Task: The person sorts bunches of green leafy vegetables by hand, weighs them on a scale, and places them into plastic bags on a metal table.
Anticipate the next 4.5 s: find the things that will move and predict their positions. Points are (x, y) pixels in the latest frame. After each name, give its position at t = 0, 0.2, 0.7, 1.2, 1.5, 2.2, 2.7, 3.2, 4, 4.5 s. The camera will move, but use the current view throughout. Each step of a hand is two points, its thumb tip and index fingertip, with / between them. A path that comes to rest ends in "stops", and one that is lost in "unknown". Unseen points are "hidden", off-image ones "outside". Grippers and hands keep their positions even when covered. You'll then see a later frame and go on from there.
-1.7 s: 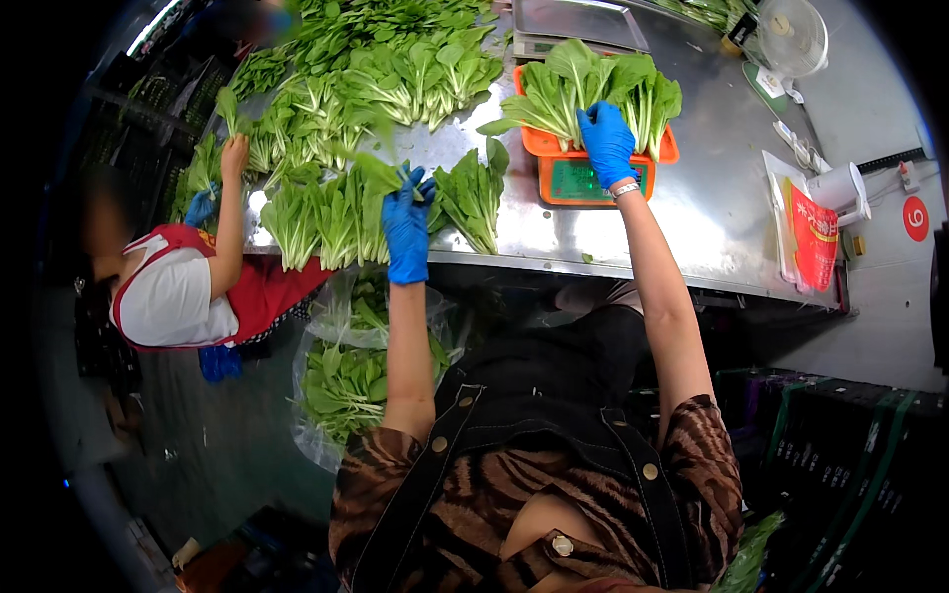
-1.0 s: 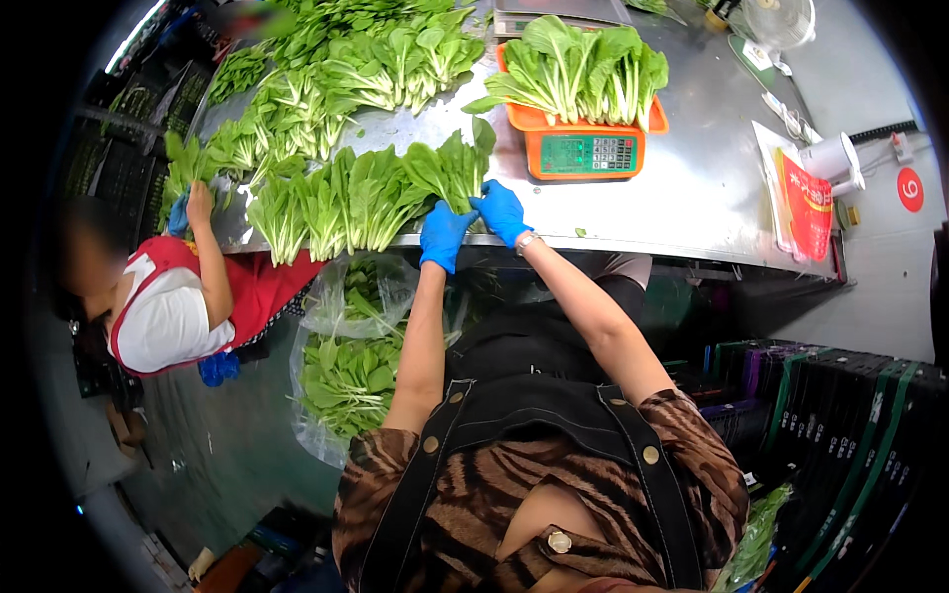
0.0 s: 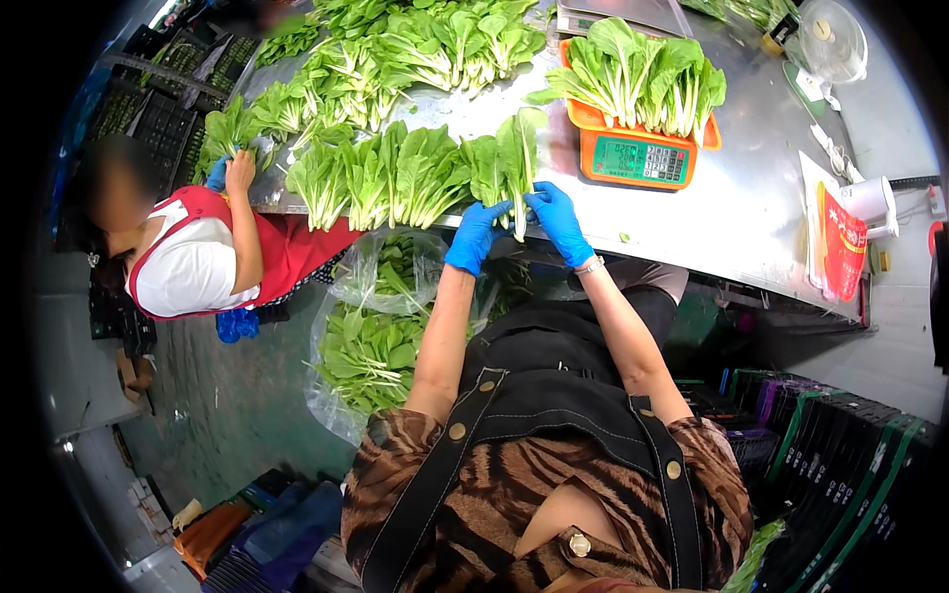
large bunch of leafy greens: (638, 83) (638, 83) (638, 83) (638, 83) (638, 83) (638, 83) (638, 83) (638, 83) (648, 77) (654, 70)
small bunch of leafy greens: (503, 169) (510, 176) (508, 172) (480, 154) (477, 180) (527, 174) (504, 177) stops
red and yellow plastic wrapper: (839, 243) (839, 243) (839, 243) (839, 243) (839, 243) (839, 245) (759, 172) (745, 159) stops
left hand: (507, 203)/(510, 198) (512, 216)/(519, 206) (516, 215)/(522, 207) (498, 200)/(491, 186) (461, 216)/(441, 195) (510, 164)/(492, 160) (554, 109)/(534, 116) (569, 98)/(554, 103) (629, 84)/(619, 88) (665, 88)/(656, 78)
right hand: (528, 198)/(528, 193) (538, 199)/(538, 193) (541, 210)/(544, 204) (504, 220)/(511, 201) (699, 203)/(695, 190) (817, 246)/(834, 249) (730, 206)/(733, 194) (697, 123)/(686, 119) (663, 80)/(653, 75) (663, 79)/(647, 75)

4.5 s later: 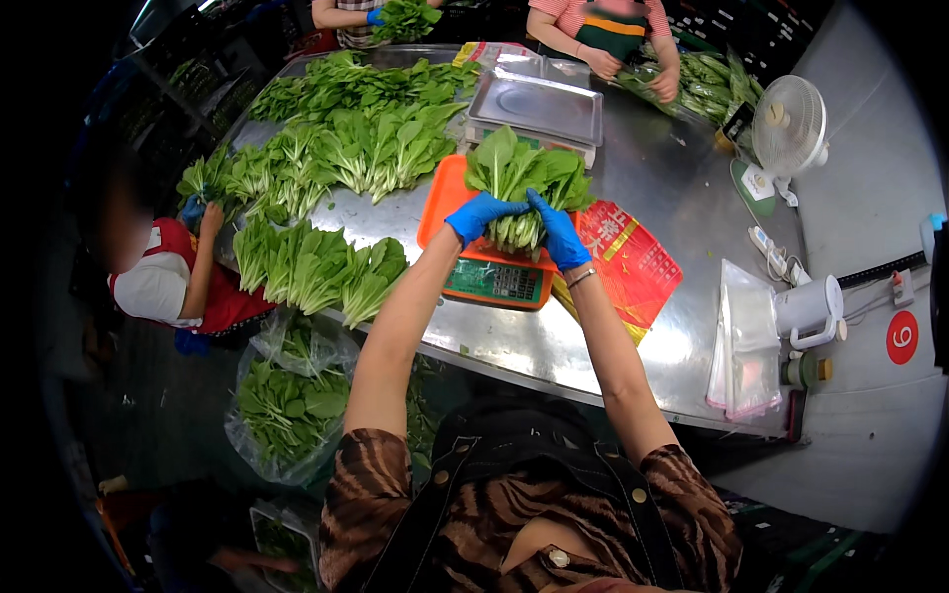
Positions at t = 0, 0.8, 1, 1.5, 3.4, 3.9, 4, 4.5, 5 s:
large bunch of leafy greens: (522, 187) (524, 209) (527, 210) (601, 206) (568, 421) (566, 424) (565, 425) (558, 421) (576, 407)
left hand: (526, 206)/(530, 193) (507, 248)/(515, 223) (508, 258)/(516, 229) (577, 250)/(579, 224) (549, 438)/(544, 407) (546, 447)/(542, 419) (543, 450)/(541, 422) (541, 458)/(538, 432) (547, 463)/(547, 440)
right hand: (533, 195)/(527, 189) (530, 252)/(530, 229) (523, 252)/(523, 231) (580, 252)/(584, 229) (688, 405)/(684, 394) (697, 377)/(698, 373) (712, 350)/(712, 349) (669, 443)/(659, 437) (640, 456)/(617, 436)

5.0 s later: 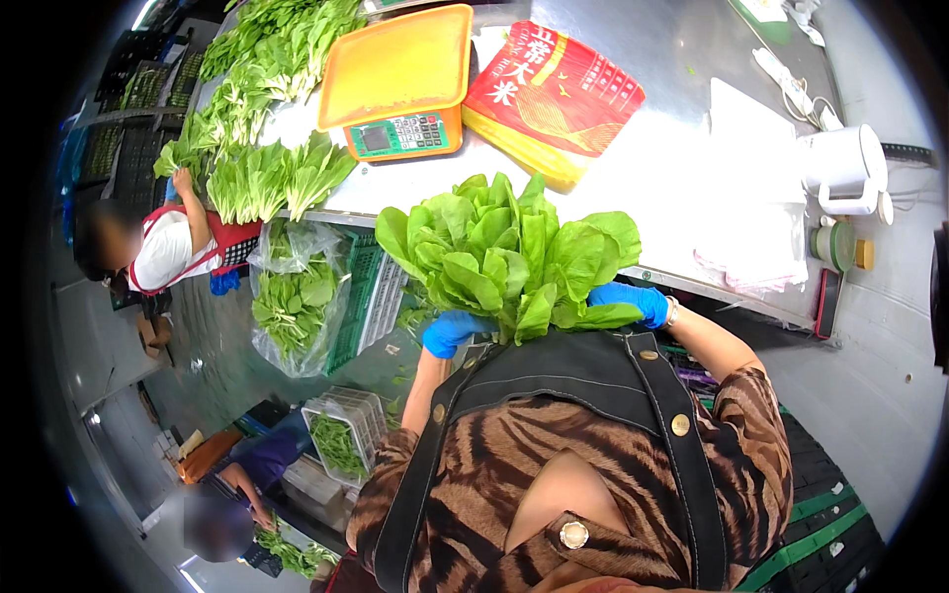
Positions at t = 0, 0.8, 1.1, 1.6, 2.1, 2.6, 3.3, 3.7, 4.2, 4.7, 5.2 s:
large bunch of leafy greens: (507, 258) (527, 197) (683, 132) (701, 161) (599, 91) (617, 105) (599, 102) (600, 100) (592, 108) (602, 107) (606, 108)
red and yellow plastic wrapper: (552, 101) (552, 101) (552, 101) (552, 101) (552, 101) (552, 101) (552, 101) (552, 101) (602, 115) (607, 114) (622, 115)
left hand: (493, 323)/(497, 297) (529, 258)/(528, 232) (615, 161)/(610, 115) (653, 185)/(651, 147) (626, 154)/(625, 142) (629, 143)/(632, 145) (580, 117)/(579, 116) (613, 113)/(576, 79) (606, 135)/(560, 77) (605, 132)/(574, 80) (600, 121)/(607, 107)
right hand: (575, 324)/(548, 295) (542, 262)/(528, 235) (639, 168)/(611, 144) (646, 182)/(655, 155) (607, 139)/(607, 121) (616, 122)/(617, 110) (594, 124)/(616, 107) (575, 124)/(595, 116) (623, 128)/(623, 125) (623, 181)/(616, 158) (609, 120)/(593, 97)

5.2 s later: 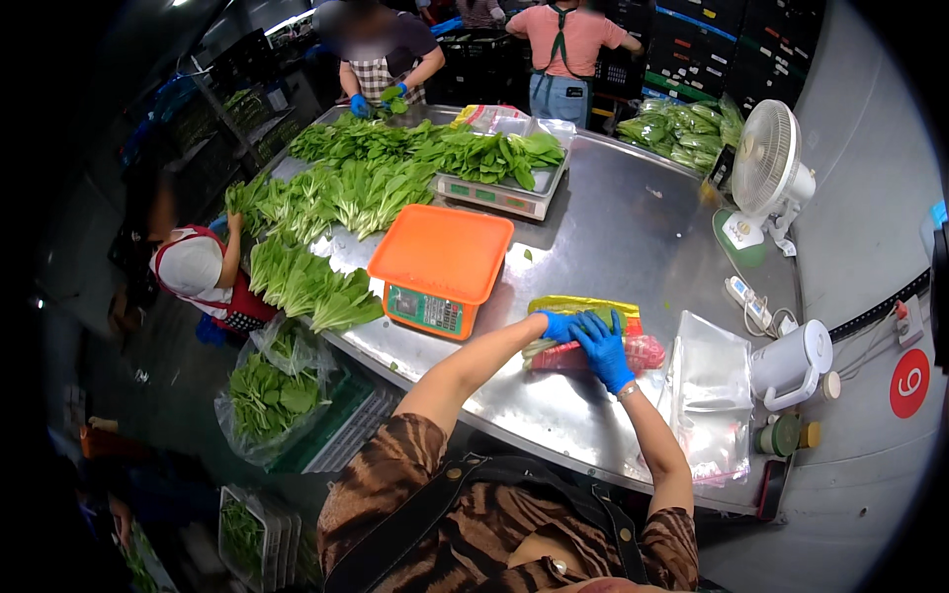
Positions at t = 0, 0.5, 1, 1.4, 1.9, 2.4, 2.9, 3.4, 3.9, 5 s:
large bunch of leafy greens: (590, 334) (582, 343) (579, 367) (574, 368) (559, 356) (618, 365) (697, 525) (699, 513) (697, 487) (627, 379)
red and yellow plastic wrapper: (596, 341) (588, 355) (586, 374) (583, 373) (561, 363) (619, 376) (696, 527) (701, 516) (697, 492) (624, 389)
clear plastic bag: hidden hidden hidden hidden hidden hidden (702, 409) (701, 400) (718, 412) (651, 307)
left hand: (583, 344)/(592, 333) (580, 318)/(583, 293) (576, 366)/(574, 351) (567, 370)/(575, 348) (550, 365)/(529, 343) (625, 420)/(604, 362) (693, 458)/(694, 445) (697, 434)/(696, 436) (714, 412)/(721, 410) (659, 363)/(661, 356)
right hand: (589, 344)/(581, 323) (579, 358)/(581, 337) (577, 367)/(578, 358) (556, 374)/(573, 336) (560, 321)/(577, 305) (615, 378)/(661, 349) (715, 520)/(723, 514) (719, 508)/(719, 496) (716, 473)/(705, 463) (631, 366)/(658, 351)

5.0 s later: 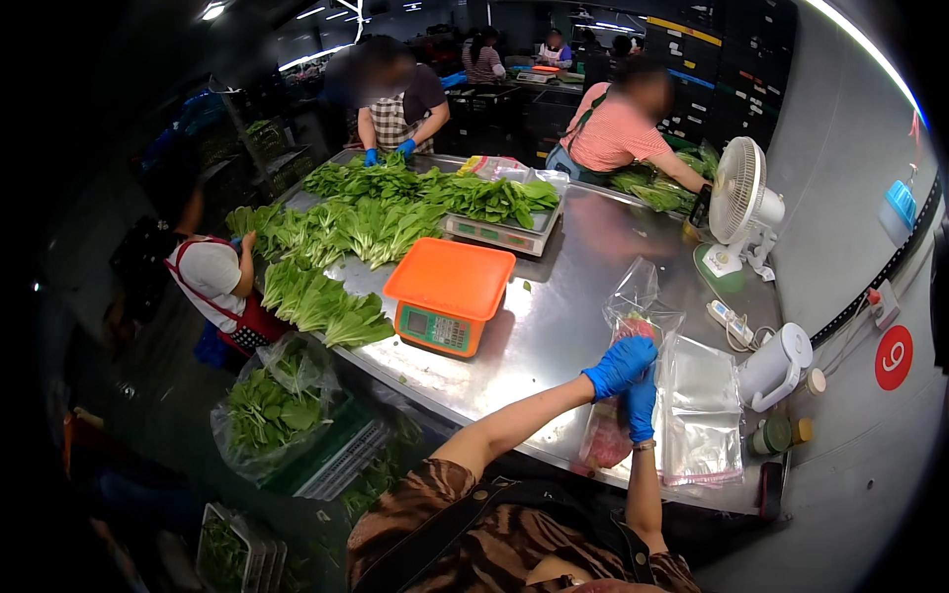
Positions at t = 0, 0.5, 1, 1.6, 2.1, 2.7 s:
large bunch of leafy greens: (620, 385) (608, 395) (588, 397) (578, 386) (599, 388) (596, 382)
red and yellow plastic wrapper: (618, 394) (608, 401) (590, 403) (582, 393) (601, 395) (598, 390)
clear plastic bag: (638, 314) (616, 313) (581, 356) (578, 347) (588, 343) (600, 337)
left hand: (648, 364)/(650, 358) (596, 360)/(612, 369) (580, 392)/(590, 402) (595, 369)/(591, 369) (585, 379)/(580, 377) (623, 384)/(619, 376)
right hand: (623, 372)/(647, 360) (600, 371)/(631, 351) (577, 383)/(593, 350) (580, 372)/(584, 357) (591, 381)/(612, 353) (588, 378)/(597, 366)

